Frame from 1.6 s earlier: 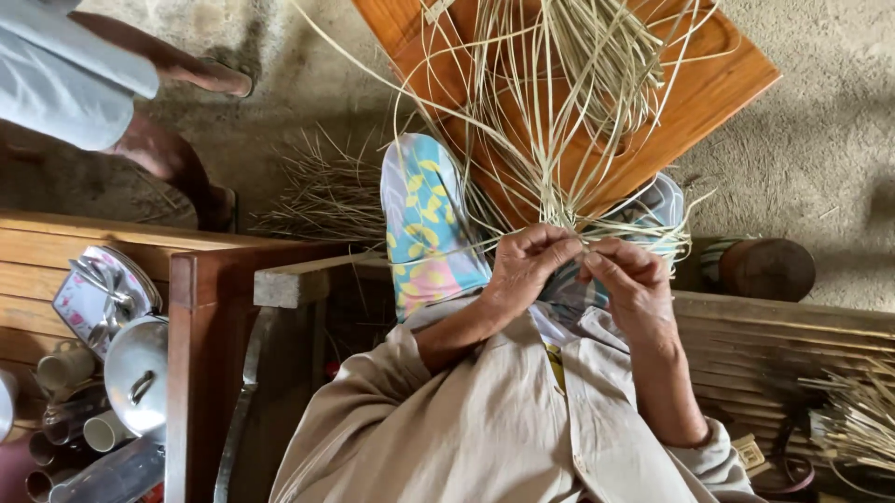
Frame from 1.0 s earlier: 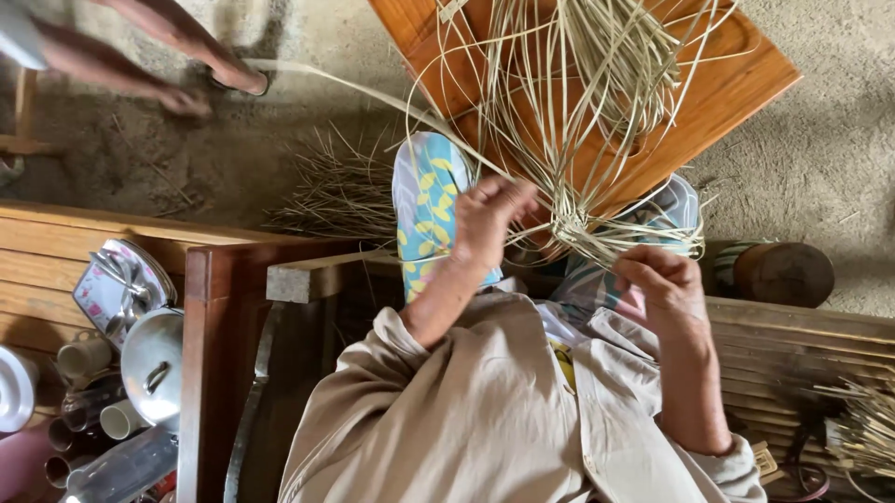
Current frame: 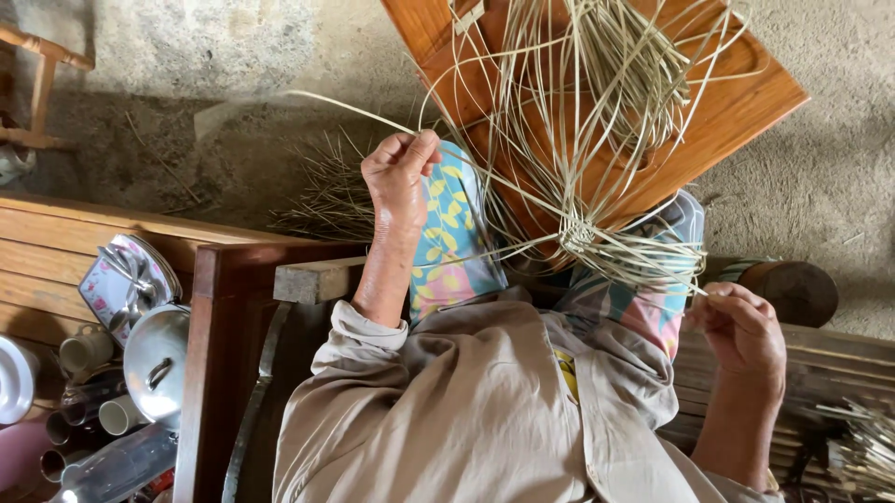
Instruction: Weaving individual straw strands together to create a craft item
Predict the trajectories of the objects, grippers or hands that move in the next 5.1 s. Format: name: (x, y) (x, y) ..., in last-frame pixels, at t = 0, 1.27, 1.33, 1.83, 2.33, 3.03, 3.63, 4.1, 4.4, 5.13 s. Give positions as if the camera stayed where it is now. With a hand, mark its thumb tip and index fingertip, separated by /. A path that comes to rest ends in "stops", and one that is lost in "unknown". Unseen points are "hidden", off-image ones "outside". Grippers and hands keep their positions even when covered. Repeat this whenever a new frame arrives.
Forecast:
partly woven straw craft with long loose ends: (575, 232) (577, 240) (576, 235) (575, 237) (596, 233) (585, 229) (583, 230) (573, 235) (576, 240) (557, 231)
single long straw strand: (545, 205) (554, 235) (551, 234) (548, 237) (519, 187) hidden hidden hidden hidden hidden
left hand: (430, 134)/(432, 148) (449, 91)/(444, 90) (437, 85)/(430, 83) (406, 71)/(404, 71) (597, 243)/(599, 234) (562, 232)/(554, 233) (568, 231)/(557, 226) (552, 233)/(542, 235) stops
right hand: (712, 298)/(710, 304) (750, 412)/(718, 397) (744, 407)/(711, 393) (719, 392)/(708, 405) (612, 262)/(615, 260) (660, 225)/(658, 232) (649, 258)/(657, 238) (563, 284)/(578, 253) (585, 268)/(626, 210) (539, 228)/(557, 223)

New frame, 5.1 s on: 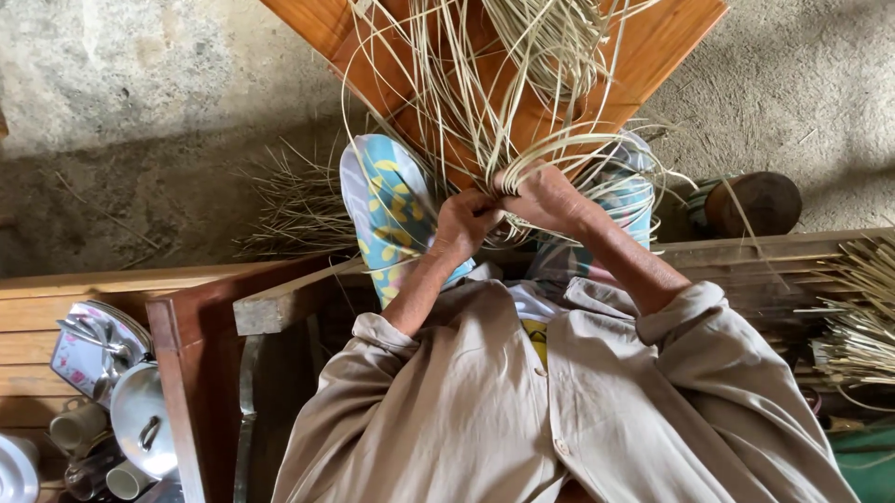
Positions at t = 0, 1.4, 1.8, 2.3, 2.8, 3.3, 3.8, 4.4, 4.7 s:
left hand: (501, 212)/(498, 208) (507, 205)/(507, 205) (502, 199)/(504, 196) (505, 198)/(511, 192) (509, 207)/(514, 199) (512, 209)/(514, 208) (509, 205)/(510, 205) (522, 208)/(517, 207) (514, 202)/(510, 204)
right hand: (487, 205)/(504, 197) (501, 196)/(505, 189) (523, 193)/(521, 198) (511, 196)/(508, 198) (515, 175)/(524, 172) (523, 195)/(529, 207) (511, 208)/(526, 203) (519, 198)/(531, 196) (524, 217)/(523, 209)

